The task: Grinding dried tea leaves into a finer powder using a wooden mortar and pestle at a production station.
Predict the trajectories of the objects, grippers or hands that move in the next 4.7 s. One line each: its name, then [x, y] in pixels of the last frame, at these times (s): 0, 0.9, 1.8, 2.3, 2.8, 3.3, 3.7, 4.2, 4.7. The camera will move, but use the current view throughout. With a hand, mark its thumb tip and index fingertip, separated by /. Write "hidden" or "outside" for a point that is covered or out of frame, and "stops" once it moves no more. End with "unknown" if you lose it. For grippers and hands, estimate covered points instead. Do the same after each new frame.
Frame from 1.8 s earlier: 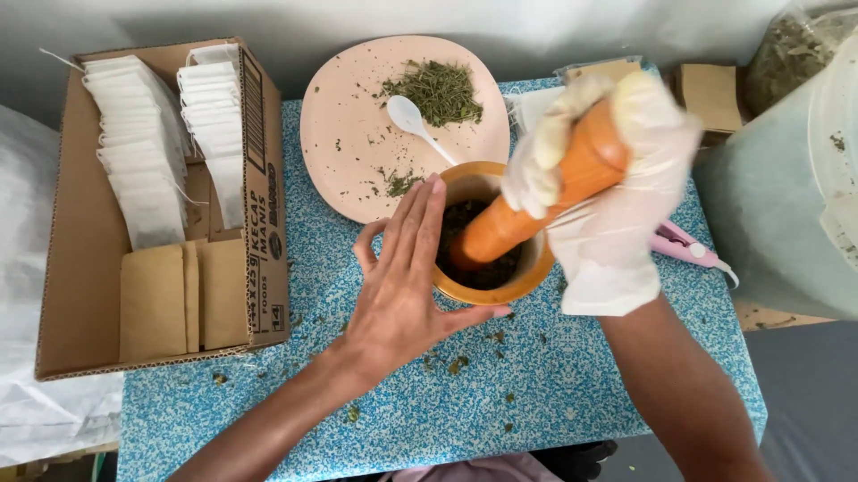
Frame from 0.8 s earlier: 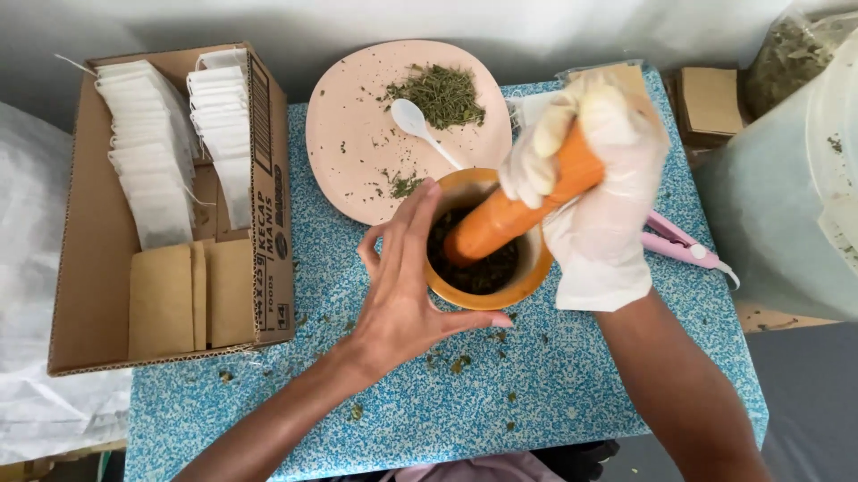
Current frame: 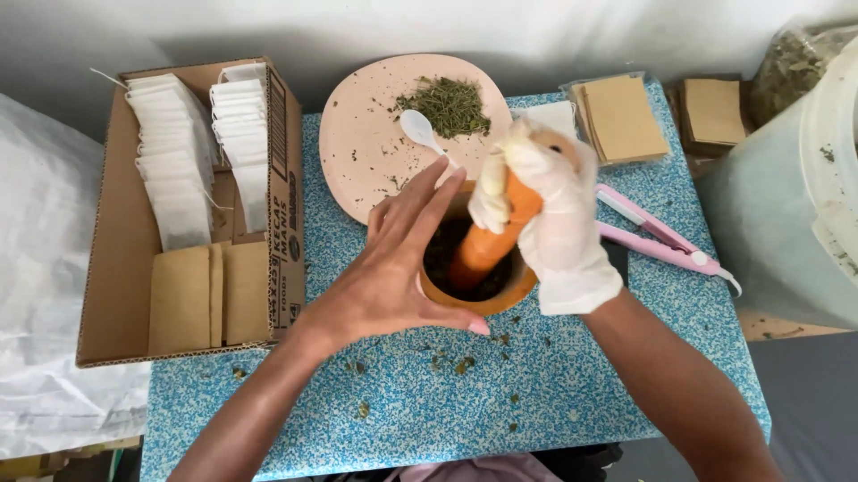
orange wooden pestle: [509, 210] [497, 207] [482, 195] [455, 202] [482, 211] [512, 199] [505, 200] [505, 189] [511, 182]
wooden mortar: [477, 249] [457, 251] stops
left hand: [484, 338]/[456, 178] [464, 337]/[415, 184] [464, 337]/[415, 188] stops
right hand: [516, 143]/[500, 168] [500, 149]/[497, 154] [496, 108]/[474, 173] [441, 121]/[434, 187] [471, 129]/[467, 201] [540, 109]/[507, 163] [519, 113]/[494, 183] [503, 127]/[495, 159] [542, 101]/[507, 155]

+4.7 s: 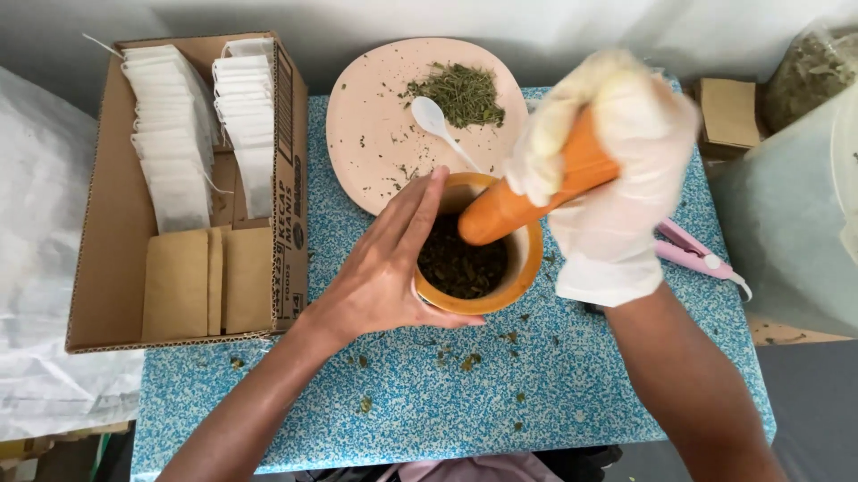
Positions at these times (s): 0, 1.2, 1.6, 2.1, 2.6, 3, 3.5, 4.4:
orange wooden pestle: [556, 171] [492, 182] [493, 197] [521, 185] [552, 179] [537, 188] [570, 176] [571, 179]
right hand: [604, 83]/[551, 143] [526, 64]/[498, 130] [501, 99]/[485, 145] [557, 85]/[528, 130] [604, 78]/[550, 149] [565, 95]/[529, 155] [635, 98]/[576, 138] [625, 99]/[569, 150]

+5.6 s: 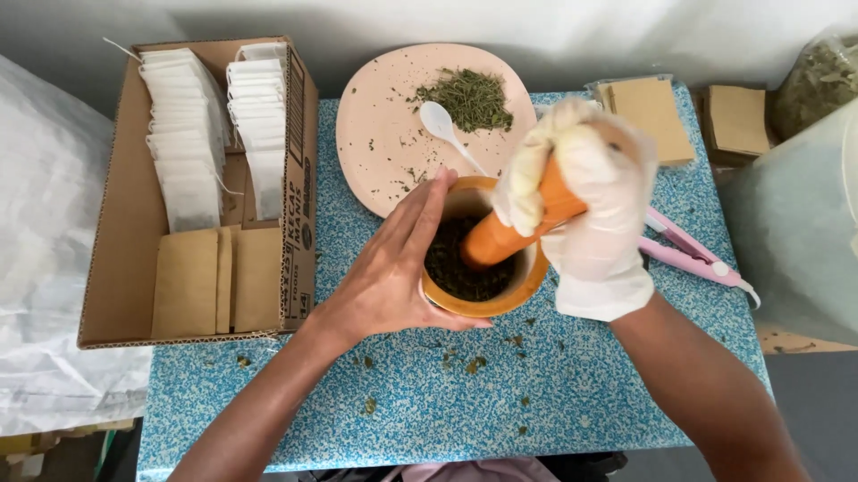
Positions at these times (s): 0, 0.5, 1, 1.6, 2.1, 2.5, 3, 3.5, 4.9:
orange wooden pestle: [543, 201] [540, 177] [498, 187] [488, 215] [504, 187] [505, 219] [486, 192] [531, 186] [523, 193]
right hand: [567, 142]/[533, 168] [572, 90]/[530, 149] [533, 94]/[497, 159] [481, 160]/[478, 203] [507, 120]/[498, 151] [483, 147]/[488, 224] [503, 109]/[481, 170] [557, 109]/[515, 157] [510, 127]/[506, 168]

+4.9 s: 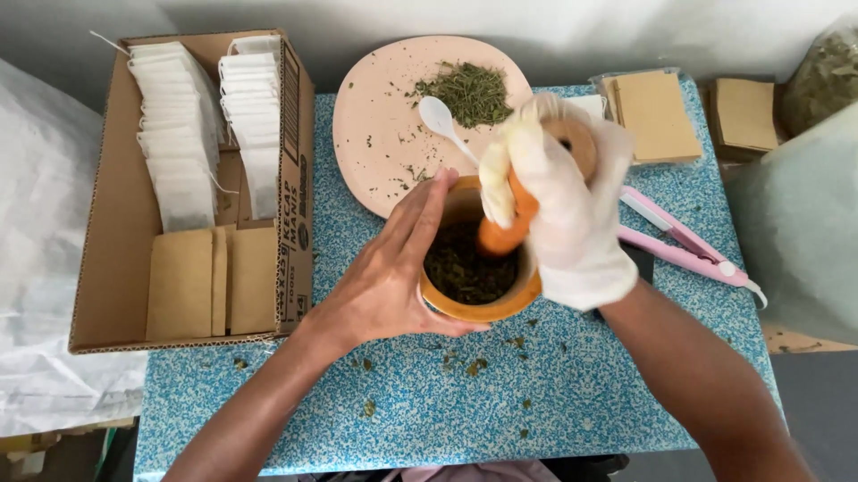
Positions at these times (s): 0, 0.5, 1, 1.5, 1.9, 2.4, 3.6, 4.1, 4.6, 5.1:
orange wooden pestle: [527, 194] [513, 216] [500, 182] [528, 207] [517, 219] [520, 179] [543, 192] [518, 198] [511, 173] [548, 213]
right hand: [514, 125]/[509, 167] [498, 130]/[498, 206] [500, 94]/[472, 164] [526, 154]/[509, 169] [549, 120]/[508, 186] [584, 81]/[523, 127] [548, 124]/[538, 172] [548, 67]/[513, 139] [553, 79]/[496, 136] [547, 132]/[514, 207]

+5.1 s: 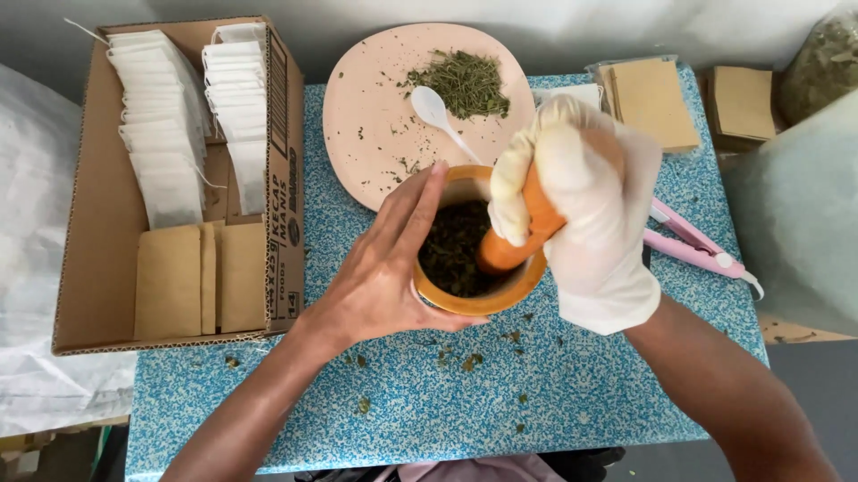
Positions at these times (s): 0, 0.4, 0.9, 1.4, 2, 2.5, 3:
orange wooden pestle: [543, 208] [519, 196] [517, 210] [534, 214] [506, 182] [508, 228] [529, 211]
right hand: [542, 121]/[507, 201] [564, 143]/[527, 155] [567, 181]/[508, 175] [568, 134]/[514, 171] [529, 50]/[503, 140] [471, 206]/[458, 229] [580, 170]/[534, 179]

